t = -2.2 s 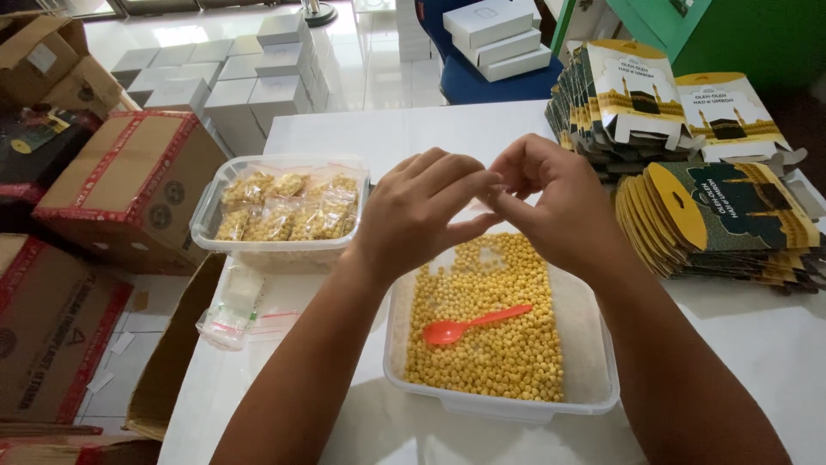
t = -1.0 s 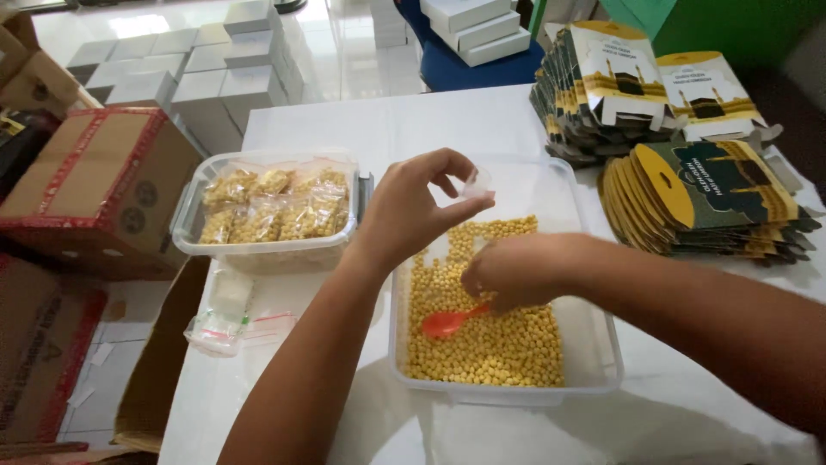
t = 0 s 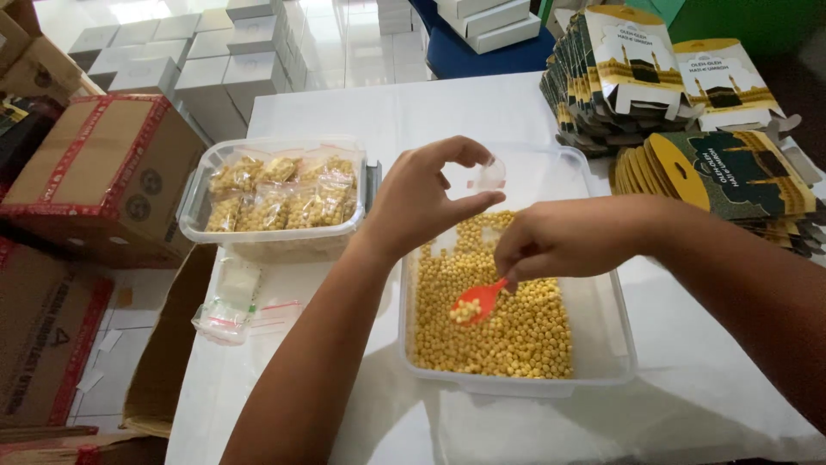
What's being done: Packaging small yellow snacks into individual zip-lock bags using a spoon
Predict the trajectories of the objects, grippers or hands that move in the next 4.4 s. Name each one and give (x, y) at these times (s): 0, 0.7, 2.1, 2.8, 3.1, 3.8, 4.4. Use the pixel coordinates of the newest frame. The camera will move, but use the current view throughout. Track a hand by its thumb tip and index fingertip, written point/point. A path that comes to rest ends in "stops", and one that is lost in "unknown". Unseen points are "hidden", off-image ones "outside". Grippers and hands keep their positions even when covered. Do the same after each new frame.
orange plastic spoon: (485, 297) (458, 333) (547, 187) (535, 183) (536, 175) (476, 303) (485, 318)
small clear zip-lock bag: (487, 177) (490, 181) (480, 198) (473, 197) (475, 195) (474, 146) (474, 156)
left hand: (499, 197)/(490, 158) (499, 204)/(490, 168) (503, 219)/(499, 184) (503, 215)/(501, 182) (503, 201)/(501, 170) (495, 160)/(490, 135) (497, 166)/(494, 141)
right hand: (506, 274)/(509, 296) (474, 318)/(476, 324) (572, 180)/(591, 182) (564, 174)/(584, 179) (570, 170)/(581, 179) (507, 281)/(505, 291) (508, 294)/(521, 306)

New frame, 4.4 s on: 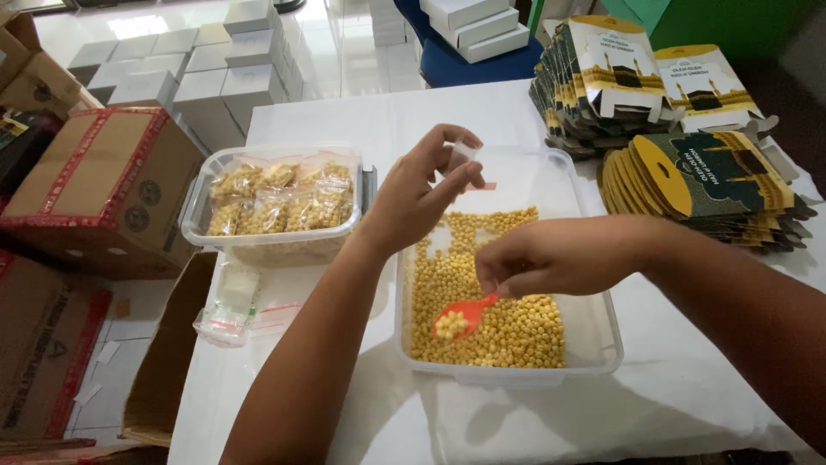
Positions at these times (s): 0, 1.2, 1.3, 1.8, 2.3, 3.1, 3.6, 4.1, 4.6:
orange plastic spoon: (472, 310) (533, 178) (532, 178) (518, 196) (446, 327) (464, 325) (488, 308) (553, 182) (543, 184)
small clear zip-lock bag: (461, 159) (475, 196) (474, 197) (456, 153) (461, 154) (463, 162) (464, 175) (469, 200) (469, 207)
left hand: (483, 168)/(479, 144) (497, 217)/(494, 180) (498, 217)/(493, 180) (471, 159)/(471, 141) (480, 165)/(471, 144) (481, 170)/(478, 147) (478, 180)/(481, 152) (487, 212)/(492, 184) (487, 222)/(497, 188)
right hand: (497, 290)/(509, 301) (573, 167)/(585, 180) (565, 163)/(582, 176) (575, 186)/(557, 215) (468, 317)/(479, 312) (491, 314)/(495, 317) (525, 293)/(524, 304) (592, 176)/(586, 184) (575, 172)/(575, 178)

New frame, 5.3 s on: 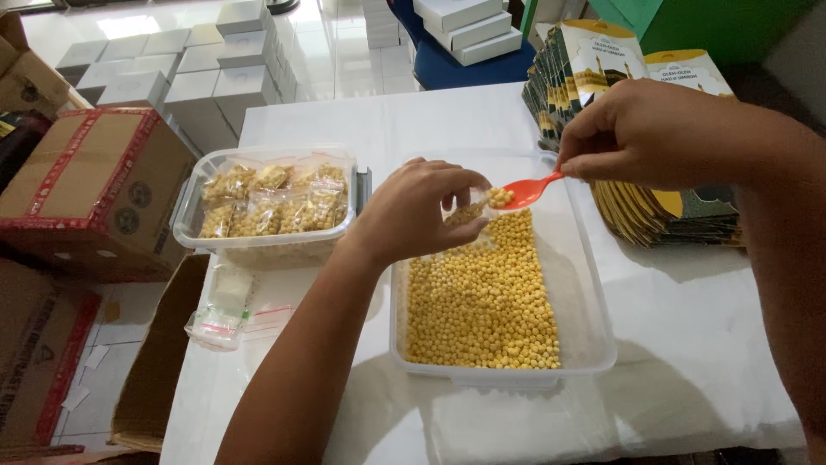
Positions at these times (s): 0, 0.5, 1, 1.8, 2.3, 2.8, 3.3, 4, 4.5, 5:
orange plastic spoon: (534, 189) (539, 181) (478, 297) (466, 300) stops
small clear zip-lock bag: (466, 211) (467, 205) (458, 177) (473, 185) (478, 186) (475, 197) (456, 180) (283, 178) (292, 182) (292, 182)
small clear zip-lock bag: hidden hidden hidden hidden hidden hidden hidden hidden (244, 391) (227, 388)
left hand: (483, 222)/(490, 192) (478, 213)/(480, 196) (477, 192)/(465, 166) (471, 162)/(471, 170) (471, 160)/(468, 170) (469, 176)/(460, 179) (467, 187)/(445, 146) (323, 203)/(307, 167) (271, 406)/(256, 371) (215, 374)/(224, 375)
right hand: (564, 173)/(572, 180) (570, 171)/(578, 180) (493, 252)/(492, 253) (489, 163)/(497, 167) (485, 165)/(496, 168) (482, 174)/(494, 177) (487, 170)/(487, 172) (478, 172)/(487, 180) (483, 171)/(489, 181) (484, 173)/(493, 181)

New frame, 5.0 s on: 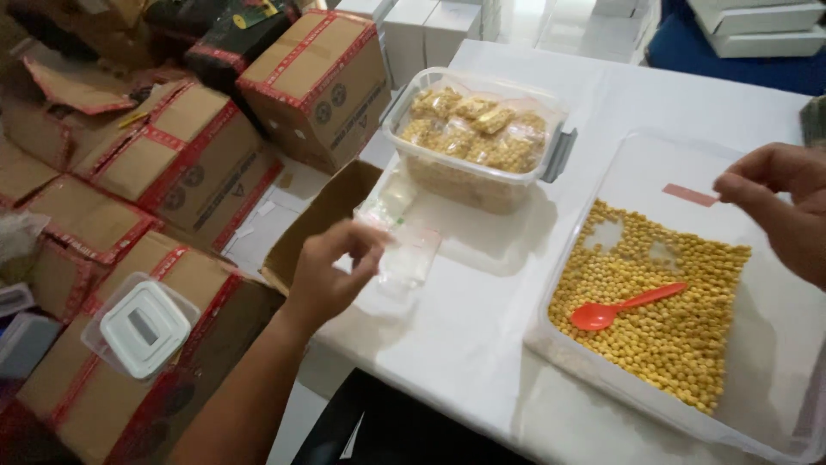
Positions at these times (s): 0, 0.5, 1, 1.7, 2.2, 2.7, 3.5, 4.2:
small clear zip-lock bag: (385, 265) (720, 188) (768, 153) (764, 168) (753, 173) (757, 171) (764, 142) (756, 144)
left hand: (380, 249)/(386, 253) (714, 164)/(703, 167) (789, 125)/(713, 152) (794, 172)/(715, 190) (780, 155)/(742, 184) (786, 163)/(740, 179) (754, 155)/(747, 156) (763, 160)/(742, 165)
right hand: (718, 177)/(723, 190) (732, 186)/(734, 198) (760, 162)/(776, 163) (745, 177)/(734, 198) (743, 178)/(742, 185) (735, 181)/(738, 192) (756, 173)/(763, 172) (755, 173)/(750, 180)

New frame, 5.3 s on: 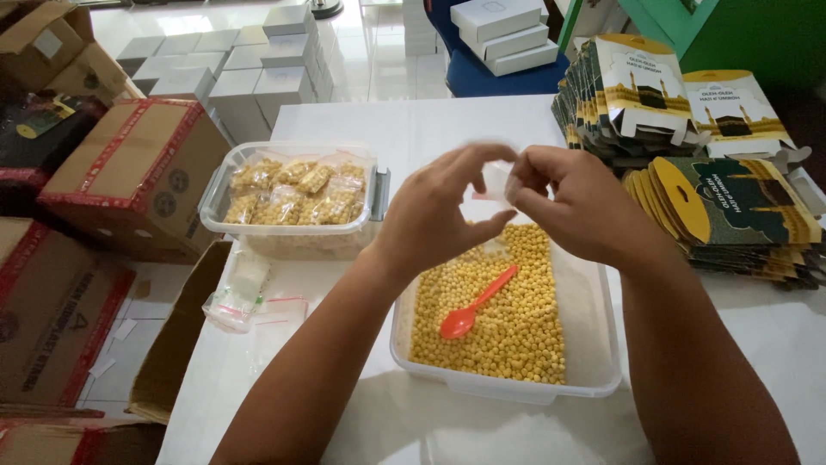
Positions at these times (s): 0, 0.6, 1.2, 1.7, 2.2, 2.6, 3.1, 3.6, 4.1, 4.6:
orange plastic spoon: (472, 307) (472, 307) (472, 307) (468, 324) (487, 356) (490, 355) (518, 293) (566, 215) (560, 217) (525, 340)
small clear zip-lock bag: (497, 180) (508, 190) (486, 177) (480, 186) (481, 187) (485, 189) (490, 208) (489, 227) (489, 230) (495, 197)
left hand: (508, 212)/(517, 153) (508, 207)/(525, 164) (505, 197)/(493, 154) (496, 199)/(488, 168) (497, 203)/(489, 173) (499, 204)/(491, 172) (502, 226)/(502, 199) (509, 247)/(507, 214) (500, 248)/(508, 214) (502, 216)/(499, 185)
right hand: (515, 191)/(522, 202) (512, 174)/(518, 186) (561, 143)/(558, 161) (488, 311)/(489, 307) (519, 342)/(518, 343) (514, 345)/(513, 348) (547, 281)/(541, 291) (603, 205)/(588, 210) (597, 213)/(602, 218) (539, 313)/(541, 326)

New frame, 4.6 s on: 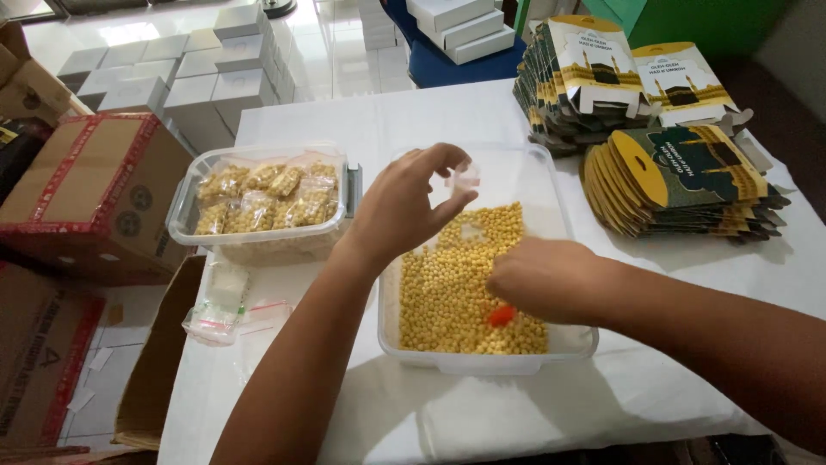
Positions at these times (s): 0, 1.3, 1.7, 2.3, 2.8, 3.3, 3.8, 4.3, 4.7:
orange plastic spoon: (505, 313) (537, 170) (535, 177) (501, 259) (485, 315) (519, 213) (528, 177) (533, 175) (526, 175)
small clear zip-lock bag: (462, 178) (465, 203) (468, 202) (462, 176) (459, 169) (458, 180) (460, 199) stops
left hand: (471, 195)/(465, 166) (485, 219)/(476, 186) (486, 221)/(480, 186) (470, 187)/(468, 159) (471, 184)/(459, 157) (478, 186)/(462, 174) (480, 212)/(477, 181) (482, 216)/(477, 183) (485, 218)/(479, 188)
right hand: (516, 286)/(519, 298) (567, 159)/(560, 163) (561, 159)/(587, 175) (509, 236)/(524, 244) (498, 295)/(504, 298) (542, 205)/(547, 210) (552, 168)/(556, 168) stops

